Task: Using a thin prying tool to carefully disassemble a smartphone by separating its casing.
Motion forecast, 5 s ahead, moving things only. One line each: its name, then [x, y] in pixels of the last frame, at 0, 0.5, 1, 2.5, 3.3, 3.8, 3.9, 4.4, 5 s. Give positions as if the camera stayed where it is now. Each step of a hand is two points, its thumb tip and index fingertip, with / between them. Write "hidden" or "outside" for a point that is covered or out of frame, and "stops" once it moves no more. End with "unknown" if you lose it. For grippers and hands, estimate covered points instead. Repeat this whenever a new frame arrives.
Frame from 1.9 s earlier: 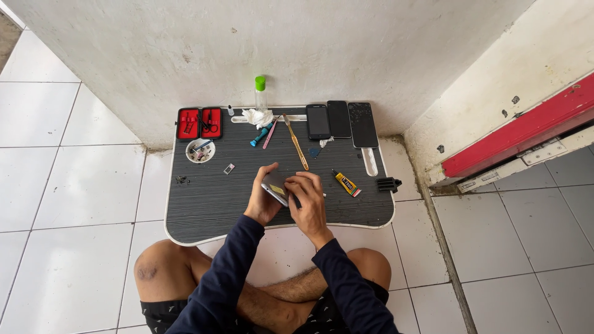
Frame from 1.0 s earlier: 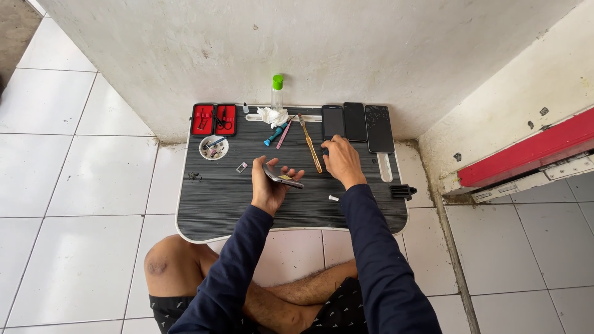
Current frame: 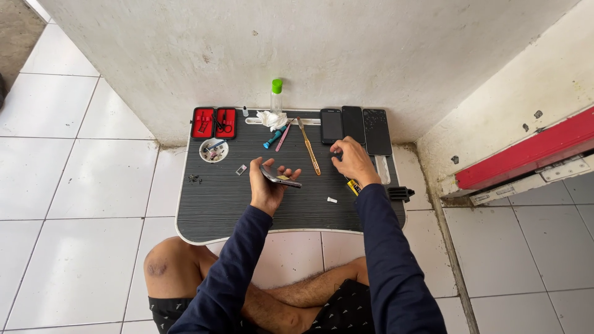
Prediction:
smartphone with silver casing: [279, 177] [280, 178] [281, 176] [286, 166] stops
blue plastic prying pick: [338, 157] [339, 160] [337, 152] [320, 187] hidden hidden hidden hidden hidden
left hand: [261, 157]/[273, 162] [262, 158]/[273, 162] [261, 156]/[271, 161] [270, 149]/[274, 158] [277, 153]/[269, 160] stops
right hand: [333, 160]/[332, 152] [339, 164]/[337, 157] [341, 152]/[339, 148] [312, 181]/[310, 180] [321, 175]/[318, 177] [323, 172]/[322, 176] [326, 174]/[324, 177] [327, 169]/[325, 175] [324, 173]/[323, 173]

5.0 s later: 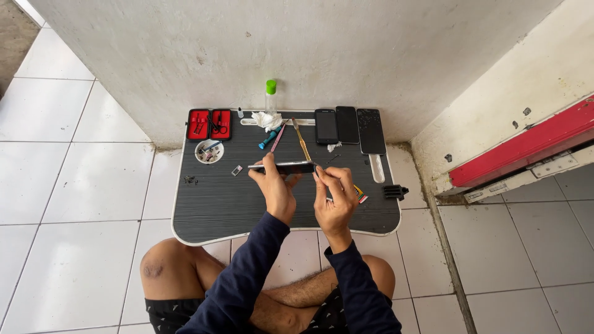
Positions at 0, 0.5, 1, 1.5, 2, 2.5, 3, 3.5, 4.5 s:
smartphone with silver casing: [282, 168] [286, 170] [286, 169] [284, 165] [285, 165] [297, 165] stops
left hand: [271, 151]/[265, 163] [277, 154]/[270, 165] [278, 155]/[267, 163] [280, 151]/[265, 155] [288, 155]/[274, 153] [292, 147]/[276, 148] [293, 145]/[276, 145] [291, 146]/[273, 146] [297, 148]/[277, 149]
right hand: [316, 171]/[315, 171] [322, 169]/[319, 172] [324, 168]/[322, 170] [324, 170]/[321, 171] [310, 176]/[306, 174] [339, 183]/[335, 180] [334, 186]/[330, 182] [333, 186]/[328, 183] [326, 181]/[323, 179]

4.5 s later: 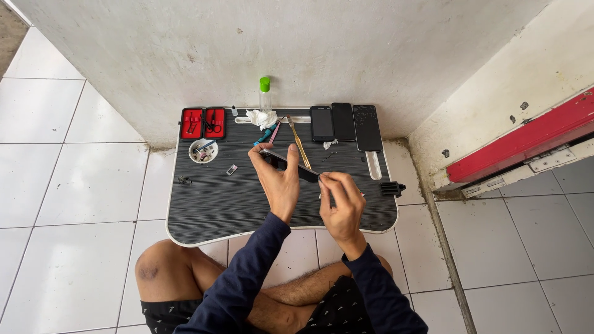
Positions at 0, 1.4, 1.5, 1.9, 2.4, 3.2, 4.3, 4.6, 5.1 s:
smartphone with silver casing: [290, 165] [291, 156] [289, 159] [289, 161] [292, 167] [288, 169] [300, 173] [301, 178] [304, 178]
blue plastic prying pick: hidden [326, 171] [319, 176] [313, 179] [316, 174] [318, 178] hidden hidden hidden
left hand: [291, 145]/[271, 147] [292, 169]/[297, 154] [291, 170]/[294, 147] [293, 173]/[295, 153] [298, 176]/[297, 152] [296, 174]/[288, 144] [301, 181]/[300, 143] [303, 184]/[305, 147] [305, 183]/[308, 147]
right hand: [321, 179]/[318, 177] [326, 172]/[321, 171] [321, 175]/[315, 172] [312, 178]/[312, 176] [316, 174]/[318, 175] [315, 179]/[319, 173] [317, 182]/[313, 183] stops

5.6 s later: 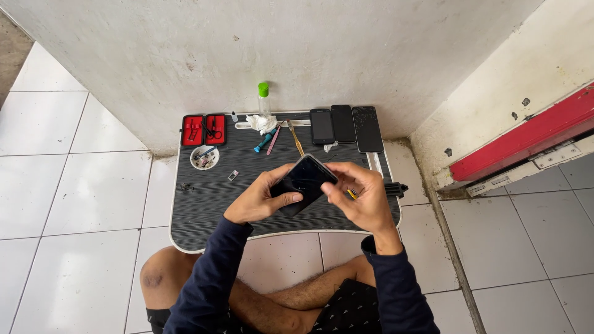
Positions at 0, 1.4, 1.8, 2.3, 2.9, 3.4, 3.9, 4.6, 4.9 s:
left hand: [304, 195]/[315, 170] [303, 166]/[279, 122] [313, 168]/[292, 119] [320, 164]/[295, 115] [322, 162]/[298, 115] [314, 161]/[292, 117] [313, 161]/[293, 120] [321, 171]/[304, 127] [321, 176]/[305, 131]
right hand: [325, 186]/[323, 170] [314, 197]/[308, 192] [310, 197]/[308, 194] [312, 204]/[310, 196] [306, 212]/[305, 205] [306, 212]/[303, 206] [307, 209]/[304, 202] [311, 210]/[307, 207] [312, 209]/[307, 207]

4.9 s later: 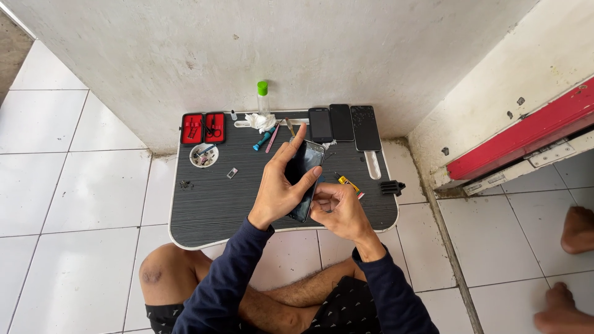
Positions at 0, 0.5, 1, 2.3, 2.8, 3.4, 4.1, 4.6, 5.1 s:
smartphone with silver casing: [304, 179] [306, 188] [307, 189] [307, 190] [290, 168] [291, 170] [291, 179] [288, 182] [283, 183]
left hand: [319, 171]/[303, 126] [318, 180]/[309, 137] [312, 176]/[310, 138] [319, 198]/[320, 153] [292, 158]/[277, 125] [291, 176]/[283, 143] [289, 186]/[286, 150] [287, 189]/[284, 157] [284, 192]/[282, 161]
right hand: [310, 205]/[305, 203] [313, 198]/[307, 198] [313, 191]/[308, 189] [331, 186]/[322, 181] [297, 192]/[293, 179] [299, 192]/[297, 175] [296, 199]/[295, 180] [292, 202]/[292, 183] [284, 197]/[286, 188]

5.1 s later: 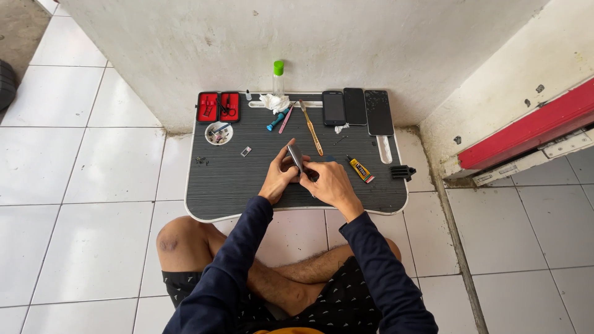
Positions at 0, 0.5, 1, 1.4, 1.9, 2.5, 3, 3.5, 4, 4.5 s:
smartphone with silver casing: [297, 161] [297, 164] [301, 157] [302, 157] [301, 152] [307, 150] [312, 147] [301, 142] stops
left hand: [298, 169]/[296, 139] [297, 170]/[296, 138] [301, 169]/[297, 130] [302, 171]/[300, 130] [306, 171]/[298, 130] [311, 171]/[304, 131] [307, 141]/[274, 139] [309, 123]/[284, 124] [313, 130]/[284, 120] [313, 129]/[283, 116]
right hand: [298, 173]/[299, 165] [303, 175]/[300, 170] [298, 172]/[301, 171] [301, 174]/[304, 168] [306, 168]/[304, 160] [311, 163]/[309, 150] [326, 160]/[321, 154] [319, 162]/[314, 148] [318, 166]/[311, 150] [319, 165]/[310, 153]

